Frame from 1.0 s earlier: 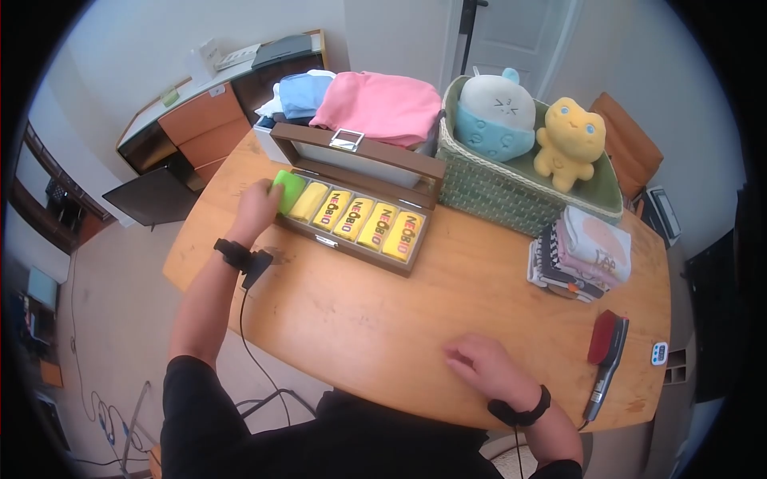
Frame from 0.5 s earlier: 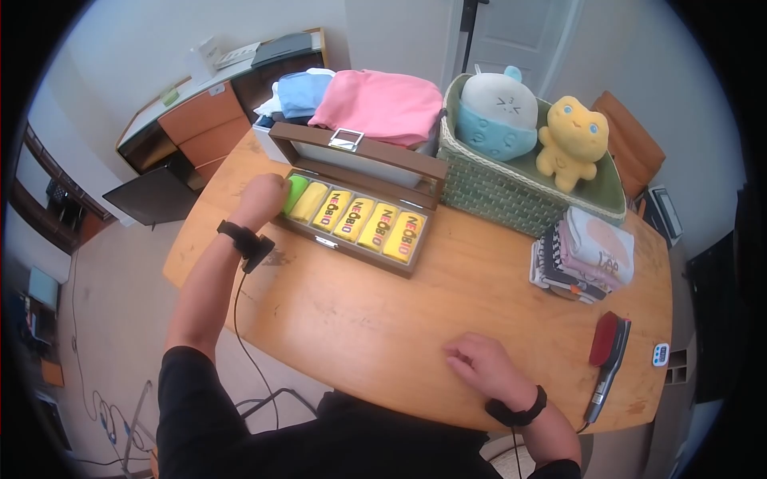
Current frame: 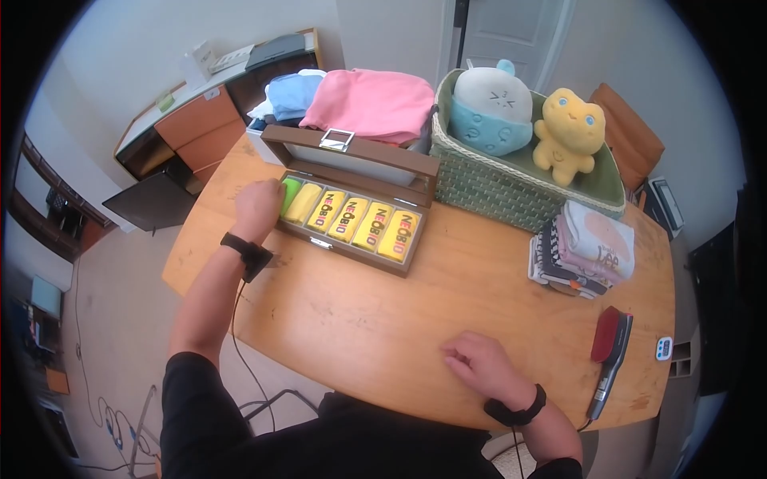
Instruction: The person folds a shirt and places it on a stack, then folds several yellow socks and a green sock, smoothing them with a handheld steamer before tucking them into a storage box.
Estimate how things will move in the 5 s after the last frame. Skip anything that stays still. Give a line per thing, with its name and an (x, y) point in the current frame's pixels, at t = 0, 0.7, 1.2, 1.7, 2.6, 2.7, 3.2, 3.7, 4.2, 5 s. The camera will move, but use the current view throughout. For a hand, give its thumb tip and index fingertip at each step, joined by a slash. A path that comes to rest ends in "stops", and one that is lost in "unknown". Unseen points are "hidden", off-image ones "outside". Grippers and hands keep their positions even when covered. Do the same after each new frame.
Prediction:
folded green sock: (289, 194) (288, 194) (293, 188) (302, 186) (307, 199) (374, 223) stops
brown storage box with glass lid: (348, 216) (348, 216) (348, 216) (348, 216) (348, 216) (348, 216) (362, 221) (434, 239) stops
left hand: (284, 185)/(272, 195) (280, 199)/(275, 205) (298, 199)/(286, 202) (303, 193)/(297, 195) (295, 178)/(284, 183) (274, 161)/(263, 166) (296, 195)/(300, 192) (360, 227)/(359, 195) (403, 268)/(399, 222) (365, 254)/(375, 239)
right hand: (448, 360)/(445, 353) (447, 363)/(444, 354) (448, 364)/(445, 354) (446, 366)/(444, 355) (450, 367)/(449, 356) (454, 367)/(454, 355) (461, 356)/(460, 339) (496, 318)/(514, 283) (526, 235)/(539, 189) (489, 272)/(484, 246)

